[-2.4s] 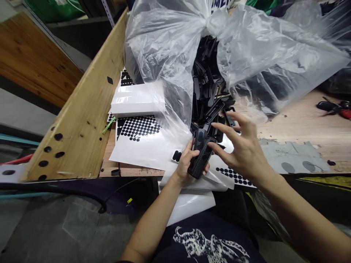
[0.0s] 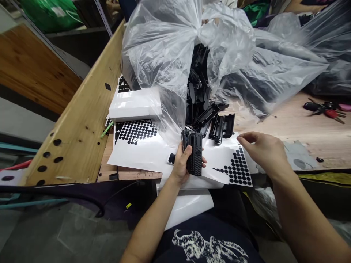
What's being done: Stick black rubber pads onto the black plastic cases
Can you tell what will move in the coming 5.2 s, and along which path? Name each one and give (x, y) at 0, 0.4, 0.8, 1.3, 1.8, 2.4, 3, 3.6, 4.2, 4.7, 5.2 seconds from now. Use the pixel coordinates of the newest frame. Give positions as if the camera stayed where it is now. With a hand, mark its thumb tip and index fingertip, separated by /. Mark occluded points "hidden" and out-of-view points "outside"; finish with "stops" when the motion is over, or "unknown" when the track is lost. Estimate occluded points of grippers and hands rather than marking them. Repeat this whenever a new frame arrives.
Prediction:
black plastic case: (196, 154) (196, 154) (195, 154) (196, 155) (195, 155) (197, 156) (185, 151) (190, 157) stops
round black rubber pad: hidden hidden (235, 133) (201, 153) (199, 154) (197, 156) hidden hidden hidden hidden hidden
oblong black rubber pad: hidden hidden hidden hidden hidden hidden (195, 168) (203, 147) (196, 145) stops
left hand: (192, 144)/(193, 143) (192, 144)/(193, 143) (191, 144)/(193, 143) (192, 144)/(192, 143) (192, 144)/(192, 143) (194, 146)/(192, 143) (177, 140)/(190, 144) (188, 149)/(190, 144) stops
right hand: (238, 138)/(236, 139) (235, 134)/(233, 135) (236, 135)/(237, 137) (200, 152)/(203, 157) (198, 153)/(201, 158) (198, 155)/(205, 156) (196, 166)/(195, 166) (207, 143)/(208, 146) (198, 142)/(199, 146) (198, 143)/(199, 146) (197, 143)/(199, 144)

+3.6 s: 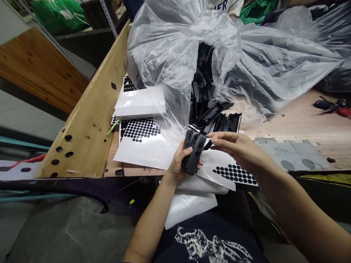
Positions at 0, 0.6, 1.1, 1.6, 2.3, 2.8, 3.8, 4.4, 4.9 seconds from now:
stack of black plastic cases: (192, 151) (193, 151) (193, 152) (193, 152) (193, 152) (263, 164) hidden hidden hidden
black plastic case: (195, 154) (195, 155) (196, 156) (195, 156) (195, 155) (266, 168) hidden hidden hidden
white sheet of oblong black pads: (196, 184) (196, 184) (196, 184) (196, 184) (196, 184) (196, 184) (195, 188) (211, 195) (209, 190)
oblong black rubber pad: (208, 145) (202, 142) (201, 143) (201, 142) (201, 142) hidden hidden hidden hidden
left hand: (193, 147)/(194, 142) (193, 147)/(196, 143) (194, 148)/(197, 142) (194, 148)/(197, 142) (194, 147)/(197, 143) (202, 151)/(196, 137) (215, 200)/(207, 176) (208, 171)/(199, 162) (211, 187)/(195, 170)
right hand: (212, 140)/(213, 143) (204, 139)/(205, 144) (203, 140)/(204, 144) (203, 140)/(204, 141) (201, 142)/(202, 129) (275, 158)/(278, 135) (219, 190)/(212, 181) (267, 227)/(249, 200) (202, 166)/(206, 170)

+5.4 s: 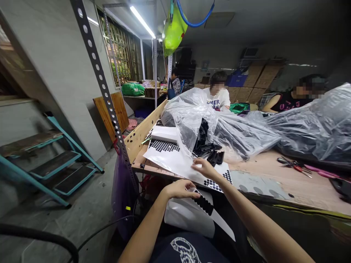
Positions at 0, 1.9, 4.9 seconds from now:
white sheet of oblong black pads: (200, 211) (166, 214) (166, 214)
left hand: (200, 197)/(193, 190) (170, 120)/(172, 124) (177, 121)/(172, 118)
right hand: (191, 164)/(191, 162) (179, 138)/(179, 137) (215, 123)/(214, 122)

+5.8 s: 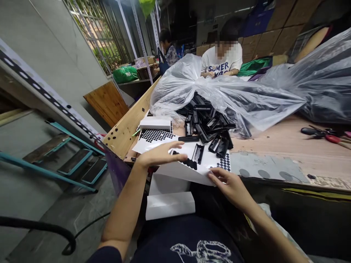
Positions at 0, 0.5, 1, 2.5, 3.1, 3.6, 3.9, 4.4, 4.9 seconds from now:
black plastic case: (222, 148) (222, 148) (222, 148) (224, 146) (187, 158) (185, 149) stops
white sheet of oblong black pads: (182, 172) (187, 182) (183, 188) (181, 177) stops
round black rubber pad: hidden hidden hidden hidden hidden (228, 154) (218, 147) (184, 143) (183, 144)
left hand: (187, 157)/(186, 144) (181, 162)/(181, 161) (178, 164)/(180, 162) (187, 150)/(183, 158) (173, 142)/(192, 147) (181, 145)/(186, 148) stops
right hand: (209, 174)/(206, 174) (200, 166)/(194, 162) (184, 168)/(186, 168) (217, 148)/(222, 150) (192, 147)/(191, 151) (229, 153)/(229, 155) (215, 147)/(220, 150) (181, 141)/(186, 147) (181, 142)/(186, 146)

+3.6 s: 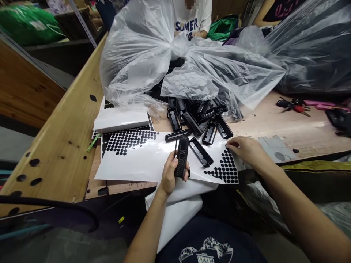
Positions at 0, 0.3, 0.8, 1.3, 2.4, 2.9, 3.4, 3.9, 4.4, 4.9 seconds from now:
black plastic case: (181, 156) (181, 156) (181, 155) (181, 156) (183, 158) (186, 160) stops
round black rubber pad: (226, 146) (221, 144) (182, 155) (181, 156) (184, 157) (186, 160) (186, 160) (186, 161) hidden hidden
left hand: (177, 157)/(182, 156) (177, 157)/(181, 154) (177, 157)/(182, 153) (178, 158)/(181, 153) (178, 157)/(182, 150) (180, 159)/(186, 150) (180, 160)/(186, 150) (181, 161)/(186, 150) (180, 161)/(186, 151) (182, 163)/(188, 152)
right hand: (228, 145)/(227, 147) (218, 145)/(223, 147) (180, 155)/(185, 158) (178, 155)/(184, 157) (195, 151)/(198, 153) (191, 146)/(194, 148) (190, 145)/(194, 148) (191, 147)/(193, 148) (192, 146)/(193, 148) (196, 150)/(195, 151)

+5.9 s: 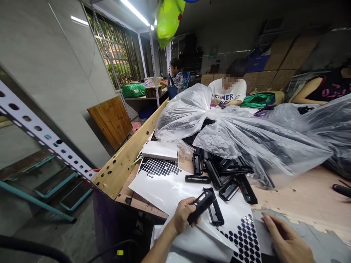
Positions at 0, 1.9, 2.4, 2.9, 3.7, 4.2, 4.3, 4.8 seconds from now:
black plastic case: (201, 206) (200, 204) (193, 199) (192, 195) (196, 196) (190, 194) (188, 190) (189, 187)
black plastic case: (216, 211) (216, 211) (216, 211) (210, 201) (204, 215) (194, 204) (193, 202) (193, 199)
round black rubber pad: hidden hidden hidden hidden hidden hidden (245, 215) (225, 205)
left hand: (196, 205)/(201, 207) (195, 201)/(198, 206) (194, 197)/(196, 200) (195, 197)/(197, 199) (189, 194)/(197, 197) (195, 198)/(194, 192) (192, 197)/(193, 191) (192, 193)/(193, 190)

